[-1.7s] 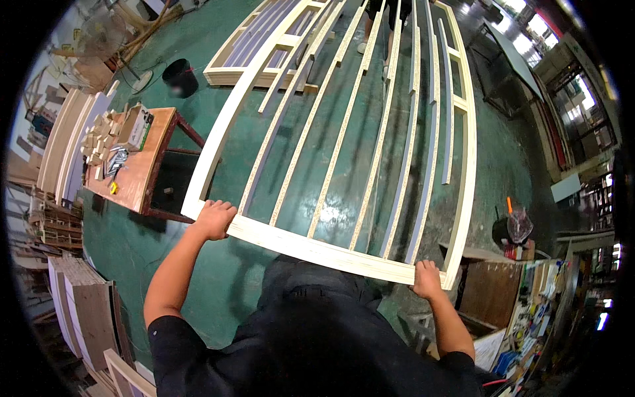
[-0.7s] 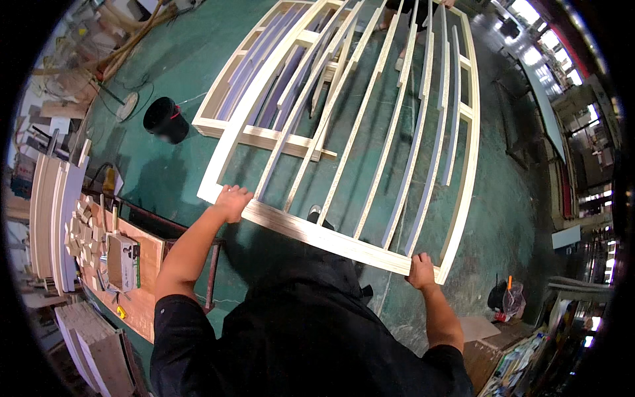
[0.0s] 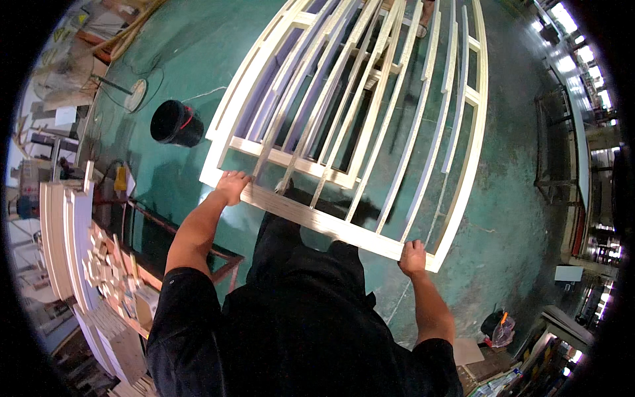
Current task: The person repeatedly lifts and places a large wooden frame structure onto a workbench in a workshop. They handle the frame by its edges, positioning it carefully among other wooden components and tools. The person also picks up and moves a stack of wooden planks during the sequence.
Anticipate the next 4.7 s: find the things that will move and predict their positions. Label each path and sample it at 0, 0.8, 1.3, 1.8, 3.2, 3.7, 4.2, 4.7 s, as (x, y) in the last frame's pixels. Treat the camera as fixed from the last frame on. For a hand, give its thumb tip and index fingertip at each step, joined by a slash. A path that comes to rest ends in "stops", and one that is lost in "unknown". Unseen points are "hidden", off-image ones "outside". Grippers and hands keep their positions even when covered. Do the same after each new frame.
large slatted wooden frame: (361, 97) (303, 105) (295, 121) (294, 126) (289, 133) (300, 136) (307, 138) (305, 147)
left hand: (238, 195)/(247, 180) (217, 165)/(222, 159) (225, 158)/(230, 152) (228, 154)/(233, 150) (228, 158)/(231, 154) (225, 161)/(228, 153) (219, 141)/(214, 124) (215, 142)/(206, 136)
right hand: (404, 256)/(407, 247) (346, 223)/(350, 210) (345, 211)/(349, 199) (344, 207)/(348, 196) (344, 210)/(349, 197) (343, 210)/(346, 202) (375, 209)/(392, 201) (373, 210)/(388, 213)

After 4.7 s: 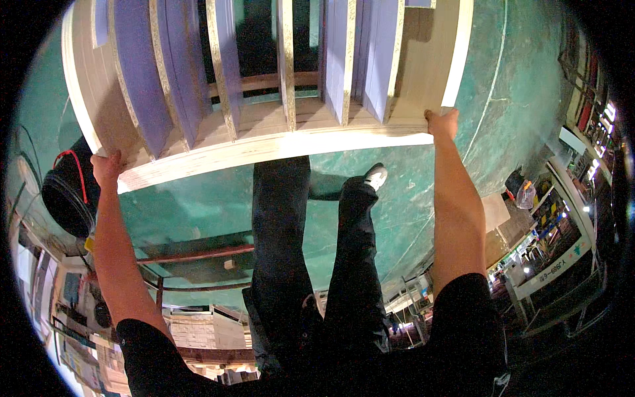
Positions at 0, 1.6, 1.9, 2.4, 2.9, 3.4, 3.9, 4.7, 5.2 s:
large slatted wooden frame: (278, 55) (504, 377) hidden hidden hidden hidden hidden hidden hidden
left hand: (115, 153)/(98, 159) (487, 345)/(488, 344) (472, 333)/(474, 335) (445, 307)/(445, 306) (428, 297)/(430, 293) (427, 332)/(420, 338) (413, 331)/(407, 336) (394, 324)/(392, 323) (372, 323)/(372, 322)
right hand: (426, 111)/(447, 111) (470, 367)/(483, 350) (459, 356)/(466, 340) (440, 317)/(441, 308) (421, 296)/(419, 293) (409, 314)/(409, 312) (411, 329)/(410, 330) (385, 325)/(384, 325) (361, 331)/(358, 334)

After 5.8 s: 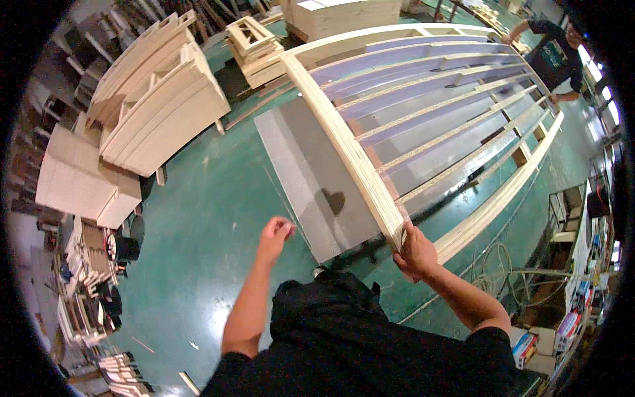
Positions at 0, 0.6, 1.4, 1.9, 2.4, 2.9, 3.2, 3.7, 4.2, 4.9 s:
large slatted wooden frame: (444, 111) (420, 100) (449, 91) (466, 119) (505, 171) (515, 186) (530, 183) (557, 171) (565, 153) (571, 131)
left hand: (286, 224)/(287, 223) (280, 90)/(298, 70) (286, 86)/(300, 78) (290, 105)/(303, 94) (328, 144)/(340, 130) (376, 168)/(388, 156) (411, 164)/(421, 156) (475, 144)/(481, 141) (507, 128)/(510, 125) (532, 107)/(533, 105)
right hand: (399, 255)/(408, 224) (389, 253)/(411, 236) (392, 256)/(410, 245) (412, 296)/(430, 285) (445, 332)/(460, 324) (471, 339)/(480, 332) (493, 331)/(504, 323) (526, 297)/(534, 289) (553, 259)/(559, 251) (568, 212)/(571, 206)

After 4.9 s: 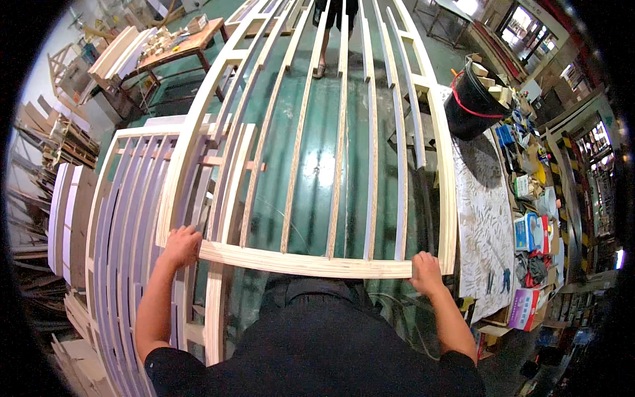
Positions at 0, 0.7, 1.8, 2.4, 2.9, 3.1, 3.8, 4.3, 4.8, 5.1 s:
large slatted wooden frame: (317, 129) (320, 46) (304, 4) outside outside outside (269, 1) (260, 17) (255, 23) (254, 24)
left hand: (195, 253)/(195, 246) (230, 119)/(230, 112) (252, 36)/(253, 34) (249, 18)/(251, 17) (246, 13)/(249, 12) (244, 12)/(246, 11) (232, 18)/(234, 18) (224, 30)/(226, 30) stops
right hand: (412, 281)/(413, 264) (410, 143)/(409, 130) (360, 45)/(359, 40) (333, 24)/(334, 20) (319, 12)/(319, 9) (312, 8)/(313, 7) (294, 11)/(294, 10) (284, 21)/(283, 20) stops

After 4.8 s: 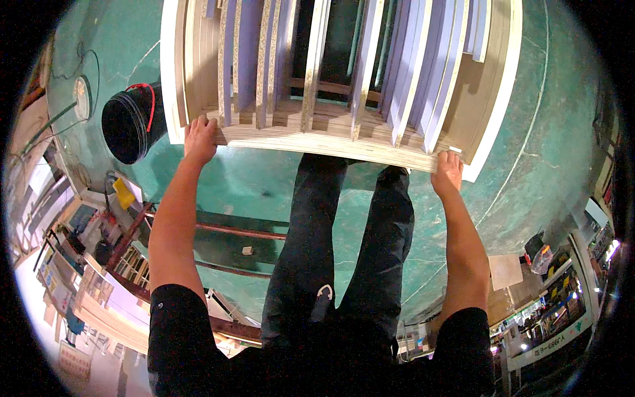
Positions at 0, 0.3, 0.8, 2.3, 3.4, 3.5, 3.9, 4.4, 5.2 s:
large slatted wooden frame: (332, 50) (323, 52) (326, 61) (317, 62) (367, 74) (360, 74) (333, 76) (378, 66) (378, 66)
left hand: (209, 137)/(212, 125) (213, 135)/(216, 124) (214, 136)/(217, 120) (225, 144)/(220, 122) (188, 120)/(170, 121) (183, 126)/(164, 126) (188, 126)/(167, 124) (234, 137)/(219, 133) (330, 283)/(322, 275)
right hand: (437, 170)/(441, 153) (439, 169)/(441, 153) (436, 169)/(439, 148) (431, 172)/(438, 150) (463, 152)/(485, 156) (461, 148)/(482, 150) (465, 150)/(484, 153) (420, 164)/(436, 152) (437, 298)/(437, 295)

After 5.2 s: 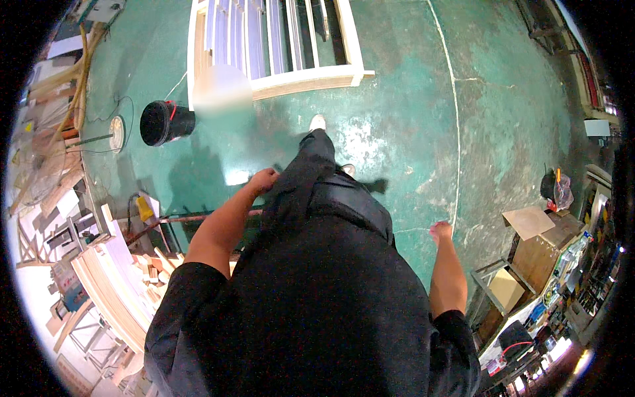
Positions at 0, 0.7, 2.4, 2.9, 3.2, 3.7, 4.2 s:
left hand: (279, 174)/(275, 176) (280, 182)/(276, 181) (283, 183)/(280, 180) (285, 179)/(280, 178) (312, 137)/(309, 136) (423, 121)/(419, 121) (456, 210)/(453, 205)
right hand: (434, 222)/(432, 221) (481, 208)/(479, 200) (522, 361)/(531, 360) (382, 223)/(383, 223) (387, 226)/(389, 229) (343, 249)/(340, 251) (424, 276)/(419, 275)

